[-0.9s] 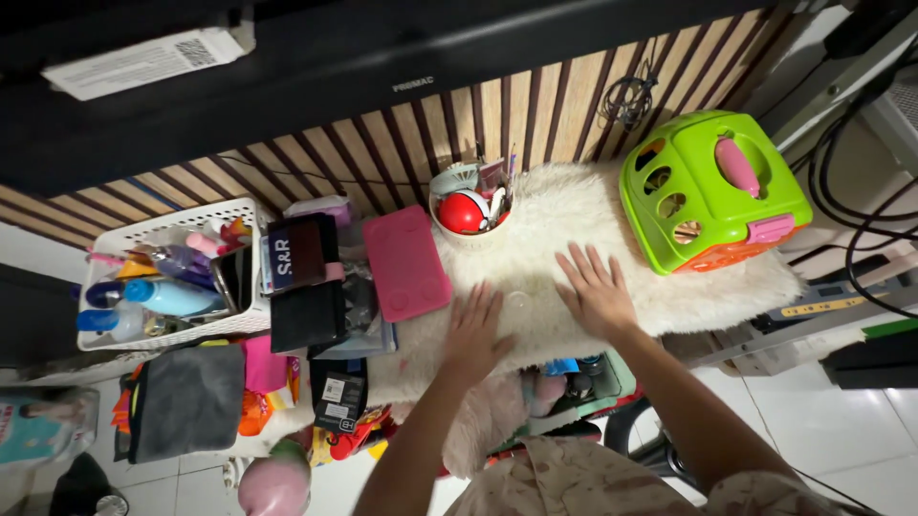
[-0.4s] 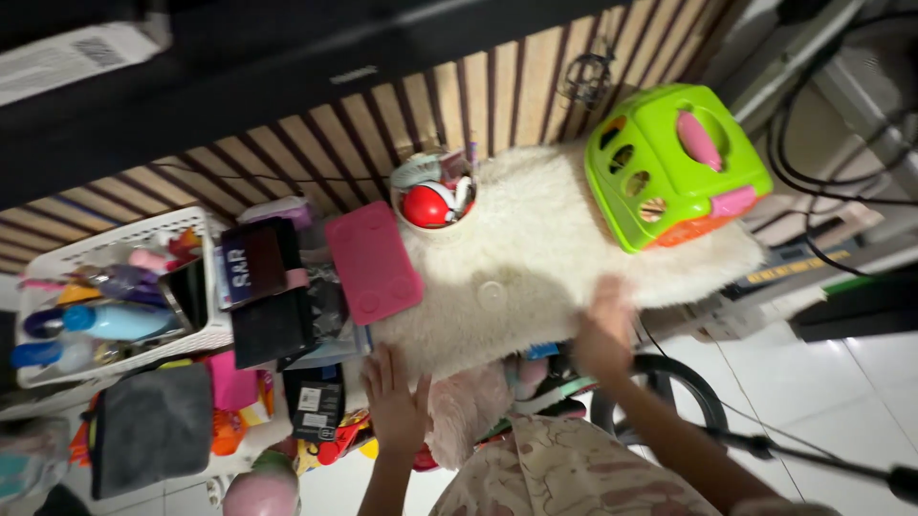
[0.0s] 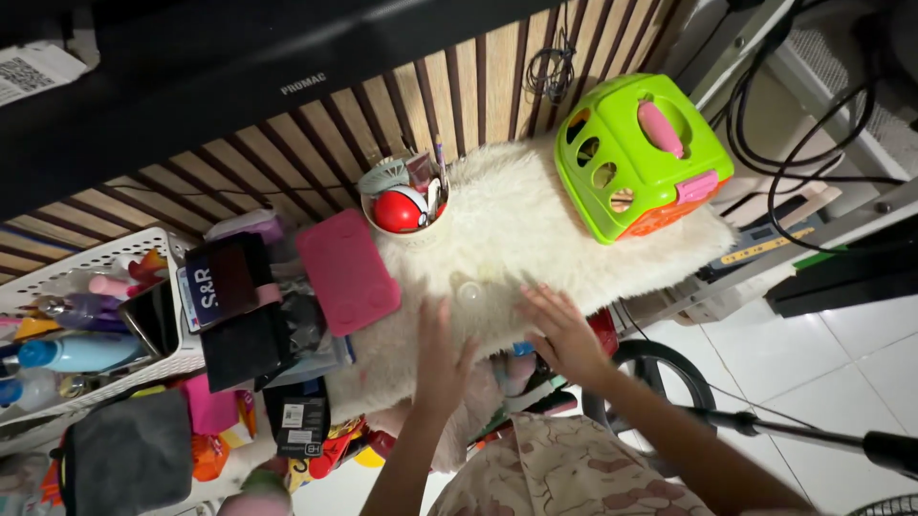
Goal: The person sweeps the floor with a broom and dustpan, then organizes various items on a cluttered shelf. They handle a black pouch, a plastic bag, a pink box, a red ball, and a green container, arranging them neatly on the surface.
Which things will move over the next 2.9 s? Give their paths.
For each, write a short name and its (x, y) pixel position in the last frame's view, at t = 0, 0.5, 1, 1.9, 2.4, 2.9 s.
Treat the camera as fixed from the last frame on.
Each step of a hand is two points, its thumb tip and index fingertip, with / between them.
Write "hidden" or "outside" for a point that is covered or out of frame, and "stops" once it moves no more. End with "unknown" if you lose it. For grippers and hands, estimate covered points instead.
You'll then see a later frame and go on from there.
small clear round plastic lid: (470, 294) (471, 290) (414, 346) (390, 331) (395, 333) (428, 324)
left hand: (475, 336)/(445, 297) (476, 301)/(482, 280) (420, 346)/(402, 326) (392, 343)/(381, 320) (400, 342)/(381, 322) (436, 331)/(424, 306)
right hand: (532, 342)/(519, 314) (557, 278)/(557, 262) (426, 351)/(428, 295) (404, 442)/(392, 425) (417, 399)/(414, 387) (525, 339)/(512, 306)

